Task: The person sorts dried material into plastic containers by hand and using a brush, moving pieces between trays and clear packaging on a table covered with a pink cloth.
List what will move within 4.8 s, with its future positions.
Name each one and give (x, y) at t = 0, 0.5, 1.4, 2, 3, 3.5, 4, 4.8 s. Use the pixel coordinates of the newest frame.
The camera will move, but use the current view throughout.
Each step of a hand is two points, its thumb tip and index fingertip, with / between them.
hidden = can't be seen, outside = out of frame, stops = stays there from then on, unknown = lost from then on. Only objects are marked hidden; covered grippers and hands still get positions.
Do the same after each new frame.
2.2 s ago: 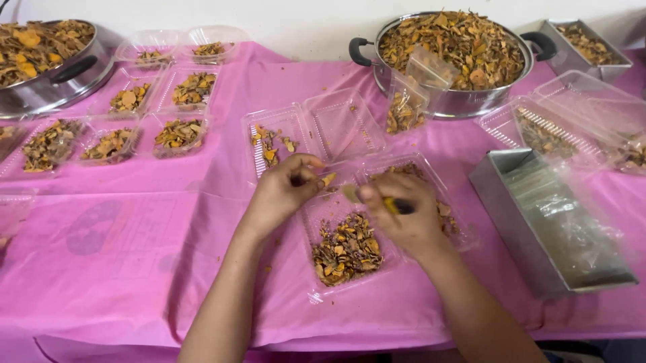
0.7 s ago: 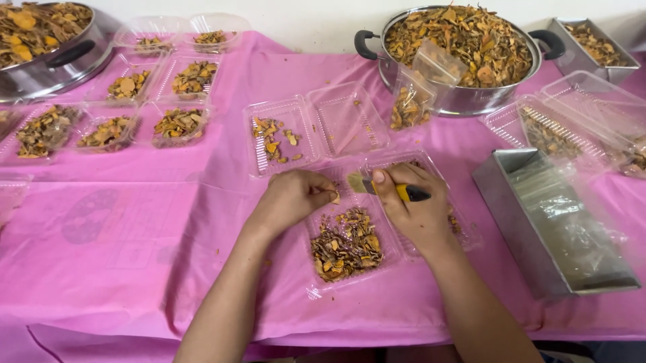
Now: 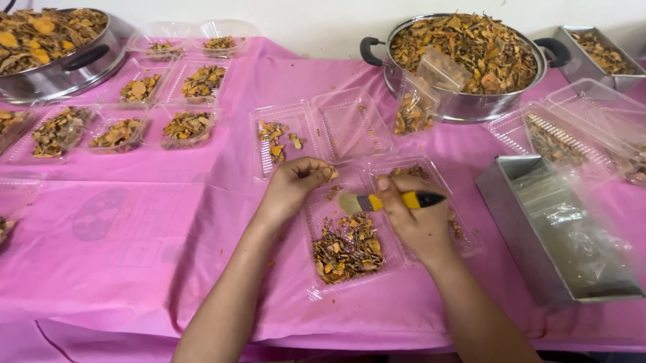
yellow and black brush: (390, 202) (386, 193) (406, 187) (404, 189) (404, 190) (393, 202) (390, 203) (401, 196)
dried yellow-tan slice: hidden hidden hidden hidden (337, 173) (340, 180) (295, 146) hidden
left hand: (330, 173)/(335, 168) (331, 167)/(334, 162) (359, 237)/(354, 221) (378, 259)/(380, 237) (334, 176)/(339, 176) (337, 182)/(343, 171) (297, 152)/(297, 144) (337, 201)/(343, 196)
right hand: (382, 182)/(380, 188) (385, 180)/(380, 197) (402, 167)/(400, 182) (396, 168)/(395, 187) (402, 172)/(397, 189) (391, 179)/(389, 196) (380, 186)/(383, 202) (396, 183)/(394, 197)

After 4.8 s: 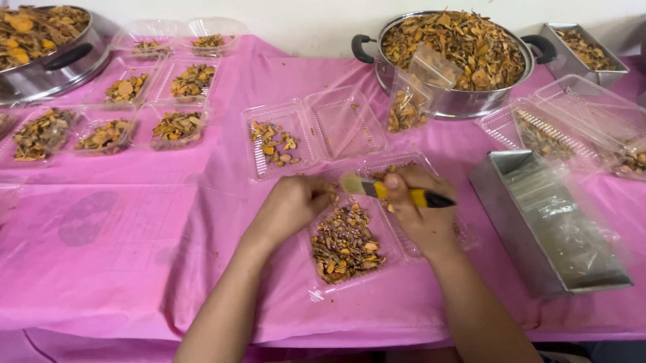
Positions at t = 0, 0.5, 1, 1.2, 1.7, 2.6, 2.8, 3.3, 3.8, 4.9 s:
yellow and black brush: (396, 193) (376, 200) (390, 191) (388, 192) (391, 190) (391, 196) (375, 201) (385, 199) (390, 192) (393, 190)
dried orange chip: hidden hidden hidden hidden hidden (329, 173) (326, 176) (303, 144) hidden hidden
left hand: (332, 200)/(337, 194) (322, 171)/(326, 163) (316, 177)/(315, 158) (352, 240)/(346, 213) (372, 254)/(368, 235) (329, 179)/(331, 179) (325, 181)/(327, 181) (302, 153)/(300, 146) (354, 253)/(350, 211) (347, 253)/(345, 228)
right hand: (391, 180)/(388, 194) (374, 197)/(373, 204) (381, 177)/(380, 196) (379, 176)/(380, 191) (381, 173)/(382, 189) (377, 189)/(379, 192) (367, 191)/(370, 198) (372, 182)/(376, 198) (384, 175)/(387, 191) (385, 172)/(386, 187)

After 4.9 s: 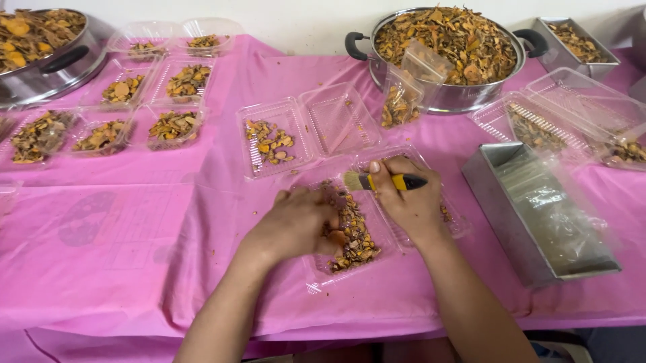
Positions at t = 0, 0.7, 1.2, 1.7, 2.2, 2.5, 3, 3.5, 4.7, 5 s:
yellow and black brush: (384, 182) (398, 181) (381, 193) (367, 192) (386, 181) (385, 183) (382, 191) (363, 187) (390, 178) (389, 179)
large dried orange slice: (338, 237) (325, 171) (320, 168) (316, 156) hidden hidden hidden hidden hidden hidden
long dried tan sliver: hidden hidden hidden hidden hidden (335, 190) (316, 160) (313, 147) hidden hidden
dried yellow-orange chip: hidden hidden hidden hidden hidden hidden hidden hidden (322, 177) (314, 165)
left hand: (341, 246)/(338, 221) (317, 165)/(323, 163) (321, 181)/(325, 167) (302, 160)/(305, 150) (333, 217)/(319, 201) (326, 204)/(327, 202) (315, 173)/(320, 169) (316, 164)/(321, 158) (323, 187)/(326, 175) (316, 171)/(321, 158)
right hand: (376, 165)/(377, 180) (396, 170)/(385, 179) (382, 190)/(377, 188) (351, 182)/(361, 194) (376, 166)/(378, 182) (377, 171)/(376, 186) (380, 177)/(380, 196) (362, 184)/(359, 188) (390, 168)/(381, 174) (377, 171)/(377, 176)

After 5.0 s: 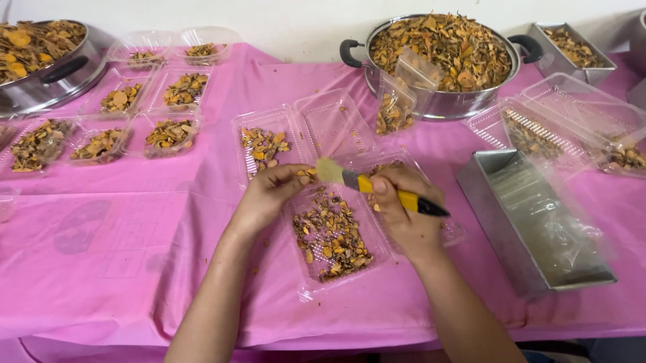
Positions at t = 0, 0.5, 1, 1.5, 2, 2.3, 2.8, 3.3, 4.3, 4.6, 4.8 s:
yellow and black brush: (382, 189) (357, 204) (370, 198) (367, 196) (375, 191) (377, 192) (375, 194) (372, 200) (357, 200) (360, 203) (373, 195)
dried pale orange chip: hidden hidden hidden hidden hidden hidden hidden (320, 189) (297, 170) hidden hidden
left hand: (310, 180)/(316, 167) (311, 182)/(313, 164) (309, 181)/(311, 164) (280, 166)/(278, 141) (350, 283)/(352, 235) (316, 260)/(315, 232) (325, 216)/(327, 212) (317, 197)/(323, 173) (306, 183)/(310, 166) (271, 152)/(272, 139) (296, 178)/(292, 161)
right hand: (369, 181)/(369, 186) (345, 196)/(351, 204) (357, 195)/(356, 200) (352, 182)/(355, 193) (364, 177)/(374, 197) (364, 176)/(368, 194) (363, 177)/(368, 192) (360, 190)/(362, 198) (356, 202)/(353, 202) (341, 195)/(352, 208) (360, 181)/(363, 196)

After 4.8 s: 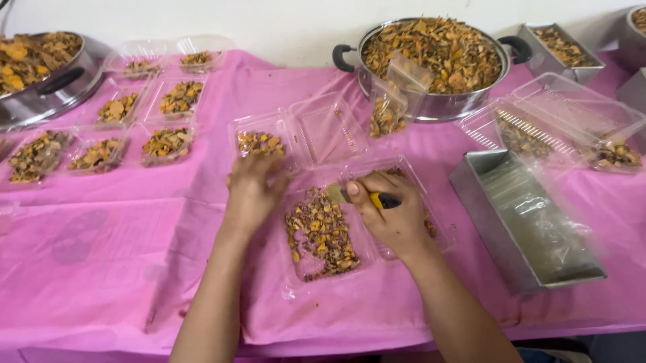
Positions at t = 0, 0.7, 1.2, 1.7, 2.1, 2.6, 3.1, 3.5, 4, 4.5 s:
yellow and black brush: (364, 197) (355, 206) (354, 208) (376, 192) (372, 194) (369, 188) (370, 197) (380, 193) (384, 192) (349, 209)
small dried brown chip: hidden hidden hidden hidden hidden hidden hidden hidden (312, 185) (300, 168)
left hand: (290, 180)/(286, 164) (306, 185)/(305, 164) (292, 169)/(289, 151) (328, 196)/(321, 193) (327, 198)/(320, 196) (311, 173)/(314, 175) (277, 178)/(281, 172) (317, 239)/(311, 238) (313, 197)/(315, 186) (298, 174)/(304, 159)
right hand: (351, 183)/(355, 198) (344, 203)/(344, 205) (341, 203)/(353, 220) (369, 177)/(367, 195) (364, 180)/(364, 196) (362, 184)/(360, 191) (359, 182)/(359, 194) (367, 176)/(366, 190) (384, 180)/(373, 184) (339, 199)/(344, 207)

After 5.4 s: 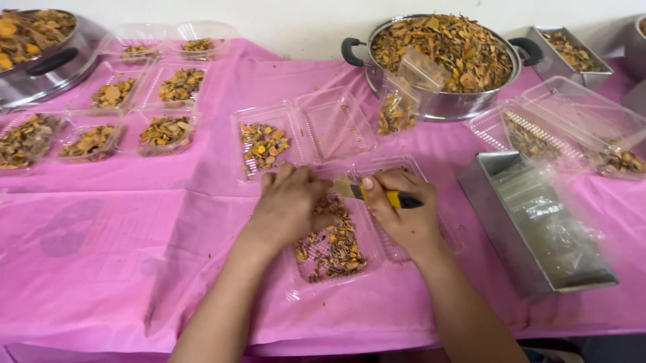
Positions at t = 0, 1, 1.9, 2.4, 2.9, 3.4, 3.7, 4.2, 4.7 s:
yellow and black brush: (378, 194) (385, 185) (394, 185) (390, 187) (371, 201) (382, 193) (378, 193) stops
left hand: (332, 220)/(325, 190) (319, 169)/(321, 158) (306, 182)/(303, 163) (323, 206)/(325, 200) (320, 168)/(322, 156) (322, 171)/(322, 160) (324, 170)/(323, 159) (295, 197)/(295, 173) (307, 222)/(304, 222)
right hand: (369, 180)/(369, 194) (384, 181)/(373, 186) (384, 172)/(382, 183) (381, 171)/(381, 185) (370, 191)/(367, 204) (384, 189)/(377, 193) (379, 188)/(373, 194) (374, 182)/(371, 197) (371, 182)/(369, 196)

